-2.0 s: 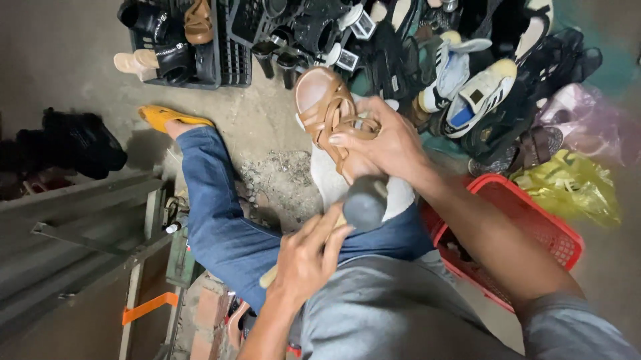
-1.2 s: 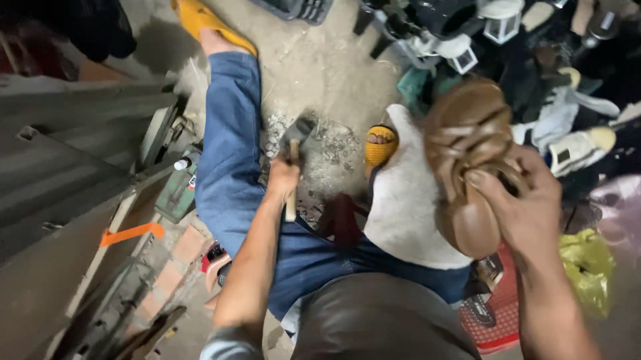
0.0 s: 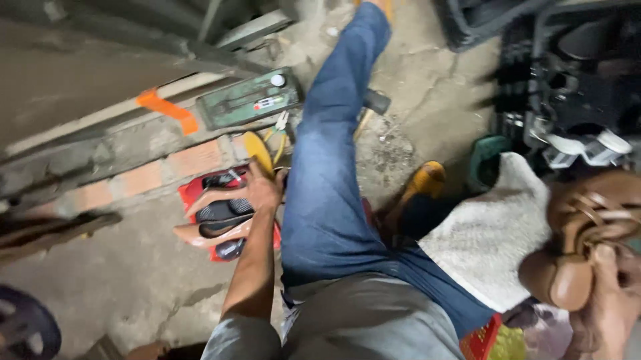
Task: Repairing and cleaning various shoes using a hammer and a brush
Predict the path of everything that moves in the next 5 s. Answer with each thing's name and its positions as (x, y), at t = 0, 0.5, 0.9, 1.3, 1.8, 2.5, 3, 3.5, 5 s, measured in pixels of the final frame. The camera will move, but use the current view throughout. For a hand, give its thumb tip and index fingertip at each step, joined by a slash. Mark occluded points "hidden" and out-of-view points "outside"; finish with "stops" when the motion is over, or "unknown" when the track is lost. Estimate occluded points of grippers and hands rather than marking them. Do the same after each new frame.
brown strappy sandal: (586, 238) (592, 243) (577, 222) (578, 222) (583, 237) (575, 256) (561, 269) (608, 285) (591, 272)
yellow shoe brush: (258, 154) (240, 149) (472, 237) (613, 299) outside (569, 224) (592, 237) (620, 231) (596, 278)
left hand: (283, 168)/(252, 157) (249, 169)/(239, 159) (433, 258)/(450, 240) (562, 302)/(597, 290) (545, 353)/(569, 338) (532, 262)/(541, 248) (543, 250)/(572, 227) (564, 253)/(585, 229) (534, 285)/(576, 274)
right hand: (602, 250)/(608, 247) (528, 275)/(603, 281) (528, 270)/(586, 249) (520, 267)/(586, 258) (541, 273)/(592, 260) (540, 295)/(605, 271) (531, 315)/(582, 291) (605, 330)/(594, 294) (584, 325)/(553, 286)

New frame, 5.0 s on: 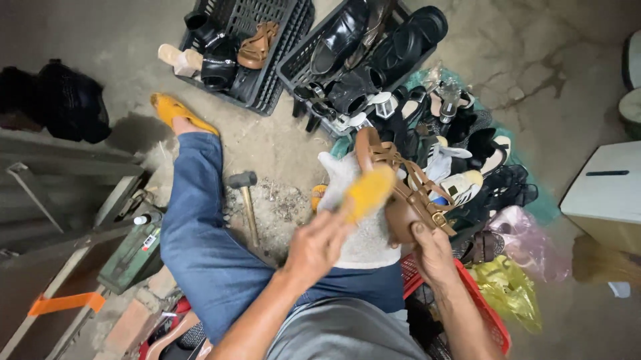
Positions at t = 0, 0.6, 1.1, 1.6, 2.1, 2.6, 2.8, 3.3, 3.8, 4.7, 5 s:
brown strappy sandal: (399, 188) (386, 203) (365, 203) (389, 200) (269, 243) (210, 311) (140, 345) (154, 325) (148, 331) stops
yellow shoe brush: (366, 195) (335, 165) (374, 222) (336, 186) (271, 223) (149, 297) (79, 349) (120, 341) (151, 332) hidden hidden
brown strappy sandal with gold buckle: (257, 45) (257, 45) (257, 45) (257, 45) (257, 45) (257, 45) (257, 45) (257, 45) (257, 45) (257, 45) (263, 59)
left hand: (352, 228)/(348, 203) (318, 194)/(316, 168) (338, 247)/(355, 223) (328, 227)/(322, 192) (283, 263)/(281, 252) (194, 318)/(197, 321) (134, 342)/(150, 355) (151, 338)/(149, 337) (179, 332)/(165, 339) (192, 204)/(205, 211) (195, 123)/(196, 114)
right hand: (416, 226)/(399, 214) (397, 254)/(408, 206) (394, 247)/(412, 203) (406, 242)/(424, 200) (315, 277)/(314, 230) (260, 334)/(234, 285) (276, 309)/(257, 269) (322, 269)/(315, 242) (293, 222)/(286, 197) (247, 66)/(253, 45) (262, 66)/(263, 59)

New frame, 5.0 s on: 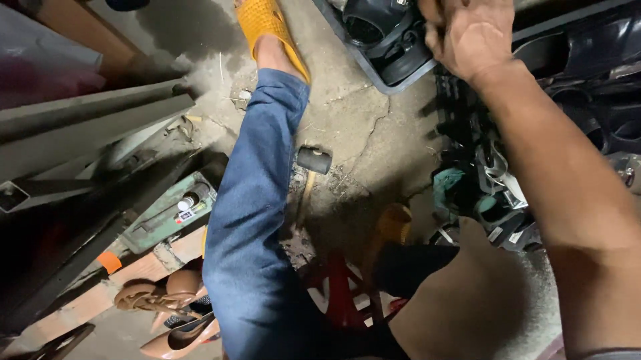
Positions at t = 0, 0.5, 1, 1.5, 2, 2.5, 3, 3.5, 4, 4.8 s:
rubber mallet with wooden handle: (309, 178) (309, 178) (309, 178) (309, 178) (310, 188) (303, 178) (359, 260) outside outside outside
brown strappy sandal with gold buckle: (435, 12) (623, 33) outside outside outside outside outside outside outside outside
left hand: (263, 33)/(269, 19) (223, 272)/(226, 266) (256, 343)/(259, 327) outside (316, 212)/(300, 215) (310, 181)/(293, 185) (364, 247)/(360, 258) outside outside outside
right hand: (429, 27)/(435, 13) outside outside outside outside outside outside outside outside outside

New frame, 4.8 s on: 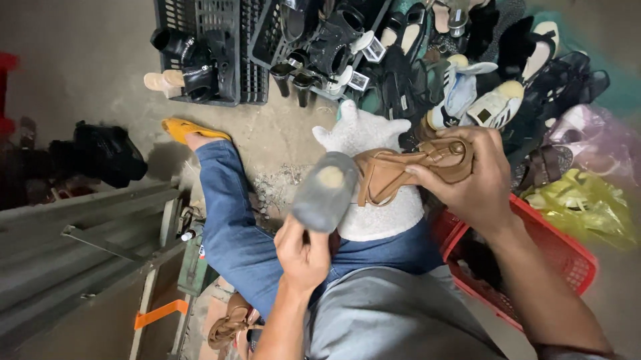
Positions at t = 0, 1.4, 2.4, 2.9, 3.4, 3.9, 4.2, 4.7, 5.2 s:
rubber mallet with wooden handle: (319, 208) (343, 188) (310, 178) (312, 177) (310, 175) (321, 187) (323, 206) (335, 192) (304, 188)
brown strappy sandal with gold buckle: (413, 170) (390, 182) (387, 151) (379, 153) (376, 158) (380, 168) (377, 165) (377, 165) (372, 152)
left hand: (320, 219)/(325, 219) (350, 188)/(347, 183) (311, 188)/(311, 197) (320, 183)/(315, 166) (319, 181)/(311, 164) (324, 201)/(324, 191) (328, 213)/(330, 217) (339, 201)/(335, 182) (320, 200)/(318, 219)
right hand: (413, 169)/(451, 137) (413, 202)/(420, 154) (408, 183)/(435, 131) (396, 206)/(418, 129) (361, 159)/(375, 115) (383, 149)/(389, 133) (378, 148)/(385, 133) (377, 143)/(383, 129) (371, 129)/(378, 115)

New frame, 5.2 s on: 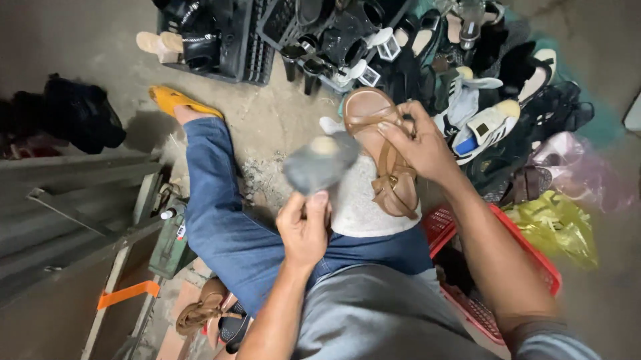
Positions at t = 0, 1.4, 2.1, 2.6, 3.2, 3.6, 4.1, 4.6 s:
rubber mallet with wooden handle: (317, 180) (342, 175) (344, 185) (347, 197) (334, 214) (339, 202) (339, 178) (342, 213)
brown strappy sandal with gold buckle: (382, 152) (384, 151) (388, 151) (386, 151) (386, 149) (389, 135) (381, 127) (385, 127)
left hand: (328, 194)/(323, 214) (347, 185)/(344, 164) (345, 199)/(351, 197) (350, 207)/(345, 215) (342, 219)/(341, 228) (335, 216)/(338, 204) (343, 186)/(344, 191) (336, 224)/(337, 229)
right hand: (385, 128)/(393, 116) (385, 193)/(402, 178) (398, 181)/(416, 159) (401, 176)/(417, 138) (401, 170)/(410, 138) (395, 153)/(409, 112) (381, 143)/(410, 108) (378, 142)/(408, 105)

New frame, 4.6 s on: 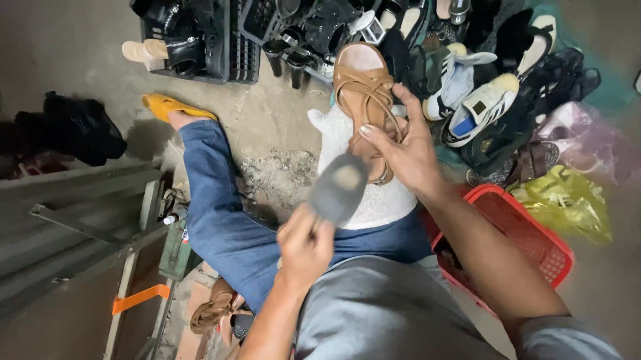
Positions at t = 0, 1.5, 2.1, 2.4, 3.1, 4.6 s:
rubber mallet with wooden handle: (329, 205) (308, 186) (308, 179) (303, 177) (319, 180) (308, 174)
brown strappy sandal with gold buckle: (368, 112) (370, 158) (375, 160) (382, 167) (376, 180) (381, 174)
left hand: (323, 216)/(325, 222) (316, 196)/(307, 171) (315, 190)/(310, 170) (309, 187)/(302, 169) (320, 191)/(312, 167) (306, 188)/(313, 180)
right hand: (361, 129)/(390, 87) (373, 189)/(371, 139) (374, 164)/(373, 138) (371, 164)/(370, 136) (368, 161)/(377, 133) (361, 180)/(373, 128)

